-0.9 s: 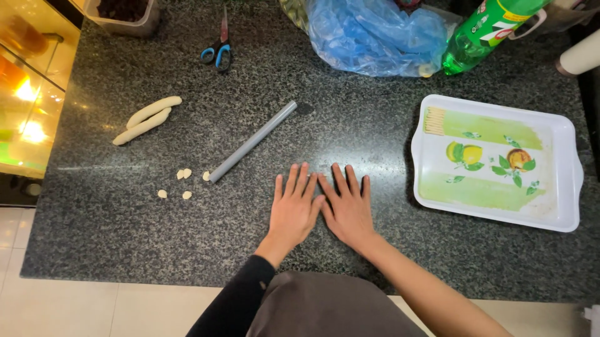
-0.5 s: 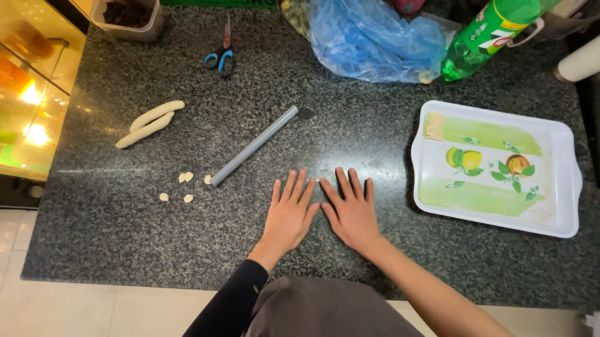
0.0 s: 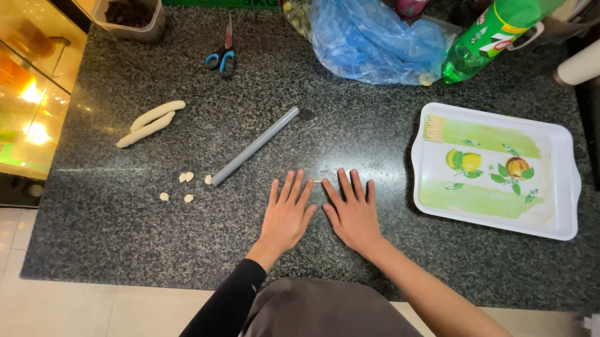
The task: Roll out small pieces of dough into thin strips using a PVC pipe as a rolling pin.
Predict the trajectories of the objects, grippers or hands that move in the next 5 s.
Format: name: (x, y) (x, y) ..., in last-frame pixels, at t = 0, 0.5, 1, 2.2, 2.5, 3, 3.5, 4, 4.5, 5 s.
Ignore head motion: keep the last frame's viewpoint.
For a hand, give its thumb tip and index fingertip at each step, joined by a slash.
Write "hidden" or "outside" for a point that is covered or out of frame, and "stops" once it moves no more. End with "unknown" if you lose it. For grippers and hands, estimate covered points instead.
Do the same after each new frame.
thin dough strip: (318, 182) (319, 179) (320, 179) (439, 155) (435, 150) stops
left hand: (315, 205)/(309, 178) (310, 195)/(306, 172) (312, 183)/(312, 176) (442, 154)/(441, 149) (440, 144)/(439, 142) (440, 142)/(439, 138) (439, 142)/(438, 138) (436, 148)/(438, 140) (439, 152)/(439, 140) (402, 150)/(402, 134)
right hand: (326, 206)/(325, 181) (330, 198)/(335, 172) (329, 181)/(330, 177) (465, 158)/(466, 154) (462, 150)/(463, 147) (462, 146)/(464, 143) (462, 147)/(465, 145) (473, 151)/(470, 141) (467, 157)/(467, 142) (464, 150)/(469, 135)

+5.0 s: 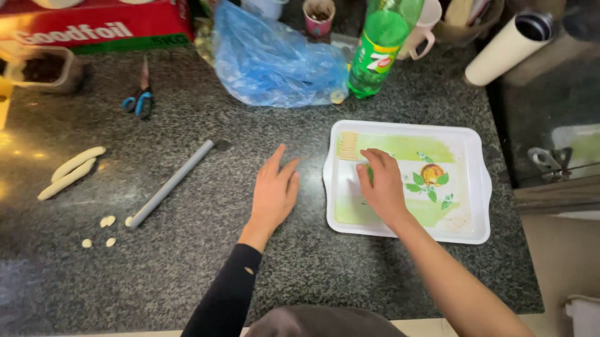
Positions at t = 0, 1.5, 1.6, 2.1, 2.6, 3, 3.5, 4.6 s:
small dough piece: (86, 243) (125, 237) (165, 228) (248, 218) (244, 214) (243, 215) (242, 215) (233, 217)
gray PVC pipe: (171, 184) (171, 184) (171, 184) (171, 184) (171, 184) (171, 184) (171, 184) (195, 184)
left hand: (298, 176)/(297, 160) (105, 248)/(102, 247) (149, 238)/(146, 235) (240, 220)/(241, 218) (238, 215)/(240, 210) (241, 237)/(238, 215) (241, 235)/(237, 213) (181, 212)/(168, 192)
right hand: (360, 168)/(364, 153) (210, 218)/(213, 202) (227, 218)/(229, 204) (259, 229)/(253, 209) (249, 235)/(243, 213) (250, 232)/(245, 212) (252, 232)/(244, 211) (245, 202)/(243, 181)

